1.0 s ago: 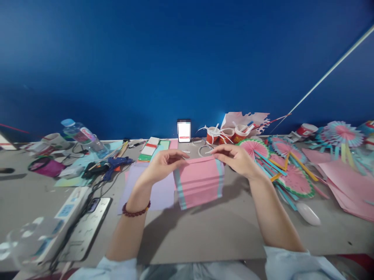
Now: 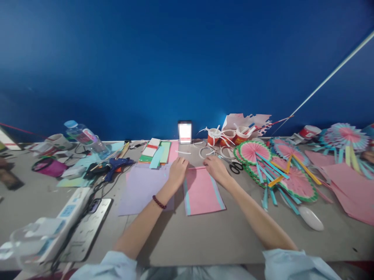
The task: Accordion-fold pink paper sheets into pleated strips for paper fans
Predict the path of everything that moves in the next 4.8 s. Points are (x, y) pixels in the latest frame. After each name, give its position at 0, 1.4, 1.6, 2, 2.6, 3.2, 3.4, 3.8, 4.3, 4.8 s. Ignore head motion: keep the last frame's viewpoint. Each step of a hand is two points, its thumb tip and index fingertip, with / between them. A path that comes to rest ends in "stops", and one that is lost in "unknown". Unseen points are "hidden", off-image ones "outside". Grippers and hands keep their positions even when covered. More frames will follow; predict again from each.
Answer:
pink paper sheet with blue edge strips: (202, 190) (201, 189) (202, 190) (202, 190) (202, 188) (203, 196) (202, 196) (201, 200) (199, 174) (198, 171)
left hand: (189, 166)/(189, 167) (195, 183)/(193, 170) (196, 185)/(193, 172) (199, 189)/(197, 174) (197, 183)/(193, 170) (183, 175)/(190, 172) (184, 175)/(190, 173) (184, 176)/(192, 174) (184, 163)/(192, 161) (189, 192)/(193, 192)
right hand: (208, 165)/(203, 166) (213, 174)/(204, 168) (217, 173)/(207, 165) (211, 172)/(207, 167) (210, 173)/(205, 168) (209, 172)/(204, 170) (209, 172)/(205, 172) (210, 174)/(207, 175) (219, 159)/(215, 160) (218, 188)/(212, 189)

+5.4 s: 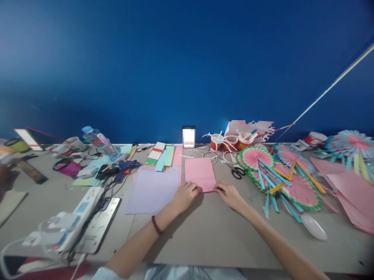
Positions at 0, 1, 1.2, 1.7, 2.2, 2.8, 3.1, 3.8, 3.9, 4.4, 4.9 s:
left hand: (197, 193)/(201, 191) (202, 189)/(206, 187) (208, 190)/(209, 189) (208, 192)/(211, 191) (209, 192)/(211, 191) (208, 194)/(210, 195) (208, 194)/(210, 194) (202, 193)/(205, 192) (203, 194)/(205, 194) (202, 196)/(206, 195) (204, 208)/(207, 196)
right hand: (216, 188)/(213, 191) (216, 187)/(213, 188) (216, 187)/(214, 188) (216, 187)/(214, 188) (217, 187)/(214, 188) (223, 197)/(214, 191) (224, 200)/(214, 193) (222, 200)/(213, 193) (222, 200)/(213, 193) (216, 201)/(209, 193) (214, 202)/(208, 192)

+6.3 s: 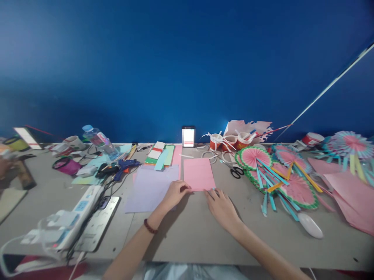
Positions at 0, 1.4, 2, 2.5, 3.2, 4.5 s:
left hand: (192, 189)/(191, 191) (189, 188)/(189, 190) (190, 193)/(193, 194) (192, 207)/(195, 193) (191, 207)/(195, 192) (188, 193)/(190, 197)

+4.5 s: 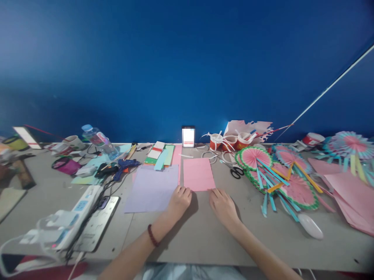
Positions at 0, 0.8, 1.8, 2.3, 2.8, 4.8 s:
pink paper sheet with blue edge strips: (198, 174) (198, 174) (199, 174) (199, 174) (198, 174) (209, 187)
left hand: (188, 194)/(190, 197) (185, 197)/(189, 198) (197, 208)/(196, 192) (194, 206)/(196, 192) (189, 200)/(193, 190) (191, 195)/(191, 189)
right hand: (213, 198)/(208, 192) (213, 199)/(208, 192) (203, 206)/(202, 192) (204, 205)/(204, 192) (209, 202)/(208, 191) unknown

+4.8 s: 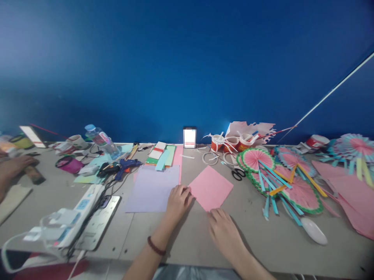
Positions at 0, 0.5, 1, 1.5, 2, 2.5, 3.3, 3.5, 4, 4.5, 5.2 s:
pink paper sheet with blue edge strips: (210, 188) (215, 197) (215, 207) (212, 210) (208, 216) (207, 217) (208, 220) (207, 221) (201, 167) (199, 178) (200, 176)
left hand: (192, 195)/(192, 190) (194, 201)/(195, 188) (195, 201)/(196, 191) (190, 197)/(193, 197) (186, 198)/(191, 197) (186, 190)/(190, 189) (186, 192)/(190, 194) (186, 192)/(191, 194) (186, 176)/(189, 175) (189, 197)/(192, 198) (195, 191)/(199, 193)

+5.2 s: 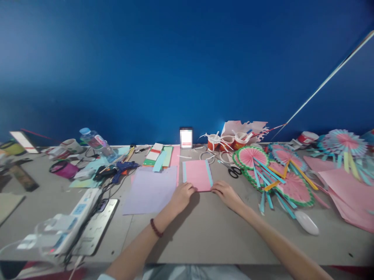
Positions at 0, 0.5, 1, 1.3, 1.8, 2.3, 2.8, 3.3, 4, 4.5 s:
left hand: (192, 191)/(197, 192) (193, 187)/(196, 190) (195, 190)/(196, 192) (195, 190)/(195, 192) (194, 190)/(194, 192) (194, 190)/(195, 192) (188, 187)/(191, 189) stops
right hand: (213, 190)/(210, 193) (212, 186)/(211, 188) (212, 186)/(212, 188) (213, 186)/(212, 189) (213, 187)/(212, 190) (213, 187)/(212, 189) (213, 191)/(209, 192) (211, 199)/(204, 191) stops

